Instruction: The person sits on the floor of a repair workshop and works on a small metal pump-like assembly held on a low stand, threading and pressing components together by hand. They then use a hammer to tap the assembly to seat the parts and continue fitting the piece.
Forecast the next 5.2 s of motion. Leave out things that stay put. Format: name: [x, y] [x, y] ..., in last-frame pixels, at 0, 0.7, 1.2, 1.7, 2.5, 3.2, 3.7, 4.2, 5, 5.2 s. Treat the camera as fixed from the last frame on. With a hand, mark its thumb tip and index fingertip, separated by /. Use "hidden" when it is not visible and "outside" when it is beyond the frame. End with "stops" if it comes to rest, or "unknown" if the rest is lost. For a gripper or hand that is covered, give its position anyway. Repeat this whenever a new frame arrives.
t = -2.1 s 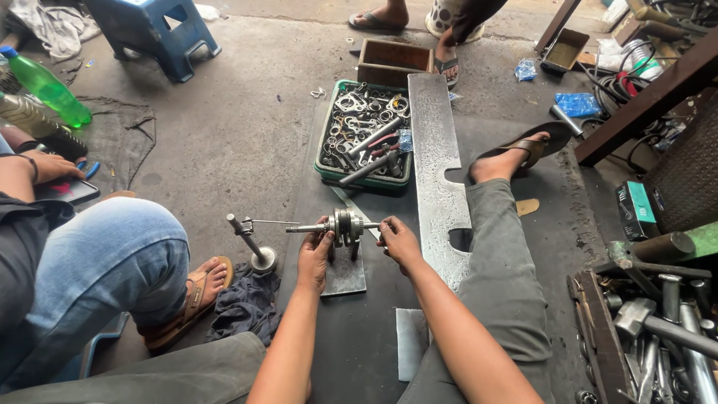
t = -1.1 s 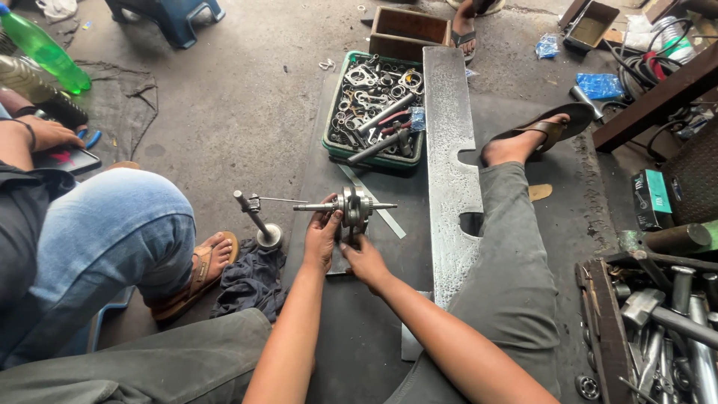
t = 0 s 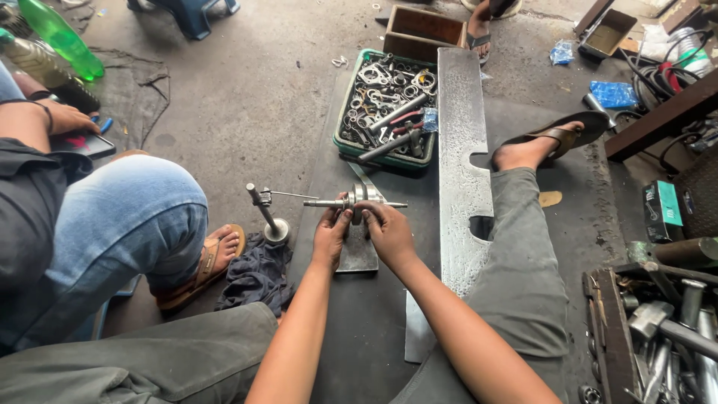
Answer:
left hand: [350, 213]/[345, 195] [351, 217]/[345, 198] [306, 199]/[314, 197] [298, 195]/[301, 194] [319, 200]/[318, 195] [321, 198]/[322, 198] [332, 201]/[330, 201] [340, 205]/[341, 197] [346, 207]/[344, 197] [346, 209]/[345, 198]
right hand: [364, 211]/[357, 205] [371, 205]/[365, 196] [367, 211]/[360, 200] [363, 227]/[358, 218] [374, 206]/[370, 198] [375, 206]/[369, 203] [371, 217]/[365, 212] [368, 207]/[362, 202] [368, 217]/[363, 209] [370, 212]/[367, 202]

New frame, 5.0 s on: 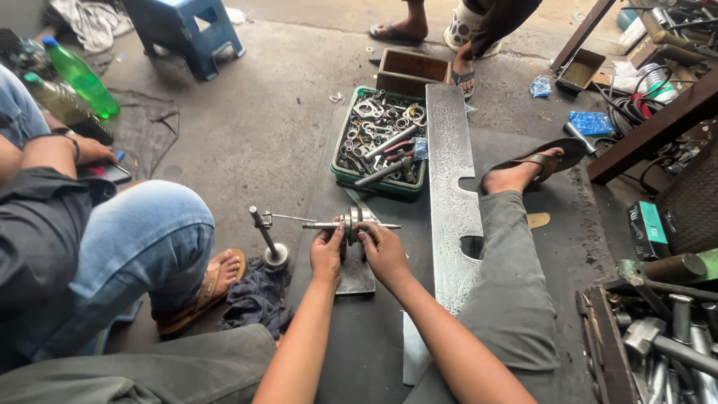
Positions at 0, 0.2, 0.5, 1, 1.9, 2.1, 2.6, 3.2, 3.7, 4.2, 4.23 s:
ball-peen hammer: [389, 171] [389, 171] [389, 171] [389, 171] [389, 171] [389, 171] [389, 171] [389, 171] [389, 171] [392, 150] [392, 149]
left hand: [341, 226]/[340, 217] [341, 228]/[341, 218] [341, 228]/[341, 217] [346, 229]/[340, 216] [342, 229]/[338, 217] [342, 228]/[336, 216] [323, 224]/[323, 215] [311, 222]/[310, 217] stops
right hand: [361, 233]/[357, 225] [364, 228]/[360, 219] [362, 228]/[358, 222] [365, 223]/[365, 213] [360, 228]/[363, 199] [369, 229]/[370, 201] [397, 228]/[394, 226] [402, 215]/[404, 235] [410, 193]/[404, 193] [376, 168]/[387, 167] [378, 169]/[388, 167]

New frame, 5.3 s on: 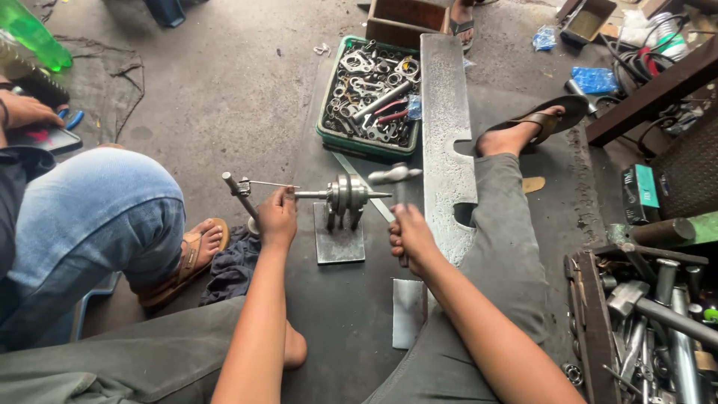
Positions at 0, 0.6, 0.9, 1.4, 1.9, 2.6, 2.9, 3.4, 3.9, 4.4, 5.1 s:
ball-peen hammer: [401, 204] [397, 201] [407, 197] [393, 204] [413, 197] [400, 199] [395, 211] [405, 203] [422, 205] [387, 216] [404, 204]
right hand: [398, 207]/[393, 212] [395, 205]/[389, 210] [401, 202]/[398, 205] [387, 212]/[386, 216] [404, 201]/[402, 205] [393, 207]/[395, 211] [390, 215]/[387, 218] [404, 199]/[398, 209] [411, 205]/[413, 212] [376, 221]/[384, 227] [390, 213]/[395, 214]

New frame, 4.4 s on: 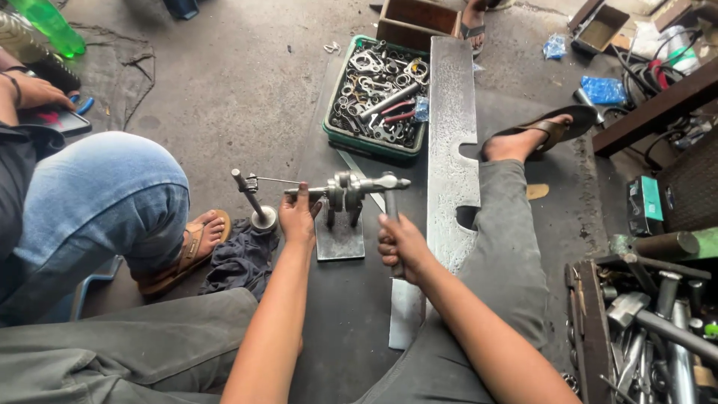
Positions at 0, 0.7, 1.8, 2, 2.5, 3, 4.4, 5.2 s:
ball-peen hammer: [392, 213] [409, 202] [336, 231] [352, 218] [342, 226] [352, 218] [416, 198] [409, 199]
left hand: [305, 186]/[305, 190] [304, 188]/[304, 189] [289, 186]/[297, 185] [286, 187]/[297, 188] [286, 187]/[294, 190] [291, 190]/[296, 189] stops
right hand: [380, 218]/[388, 224] [394, 211]/[399, 212] [348, 250]/[349, 229] [358, 238]/[362, 221] [355, 245]/[354, 225] [362, 238]/[363, 219] [420, 201]/[408, 208] [414, 204]/[400, 212]

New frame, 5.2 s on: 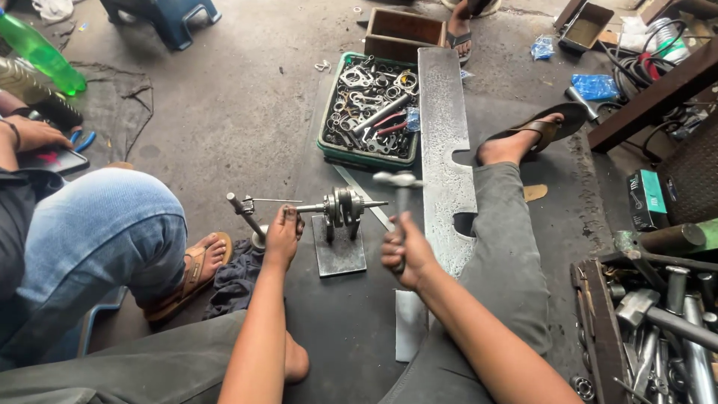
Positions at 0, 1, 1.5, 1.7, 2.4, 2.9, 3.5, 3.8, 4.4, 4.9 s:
ball-peen hammer: [402, 209] [437, 192] [390, 217] [411, 219] [383, 218] [388, 218] [412, 222] [382, 224] [374, 228] [403, 163]
left hand: [291, 207]/[298, 216] [287, 203]/[294, 211] [288, 201]/[295, 213] [293, 202]/[299, 218] [291, 208]/[296, 205] [285, 204]/[291, 215] [290, 206]/[298, 216] [297, 208]/[301, 205] [291, 213]/[295, 214] [328, 216]/[318, 197]
right hand: [407, 213]/[394, 222] [423, 202]/[420, 211] [391, 212]/[381, 222] [403, 214]/[397, 223] [382, 216]/[376, 227] [387, 214]/[381, 223] [406, 214]/[400, 224] [381, 222]/[380, 229] [365, 236]/[373, 243] [418, 181]/[405, 179]

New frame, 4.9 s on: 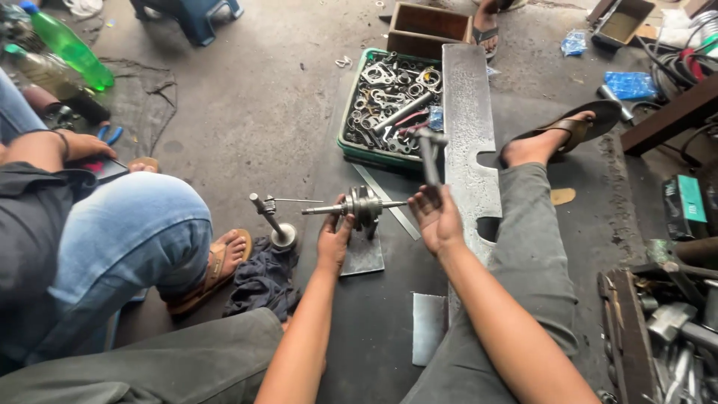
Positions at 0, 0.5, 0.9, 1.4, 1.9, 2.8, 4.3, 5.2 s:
ball-peen hammer: [430, 164] [440, 139] stops
left hand: [352, 214]/[342, 195] [350, 205]/[347, 197] [346, 201]/[344, 198] [346, 200]/[345, 197] [346, 200]/[346, 196] [321, 201]/[319, 201] [323, 203]/[322, 204] [339, 207]/[337, 199]
right hand: [444, 182]/[430, 180] [353, 241]/[357, 229] [344, 244]/[352, 242] [372, 206]/[369, 201] [369, 202]/[366, 195] [372, 200]/[364, 199] [371, 209]/[361, 205] [366, 213]/[360, 204]

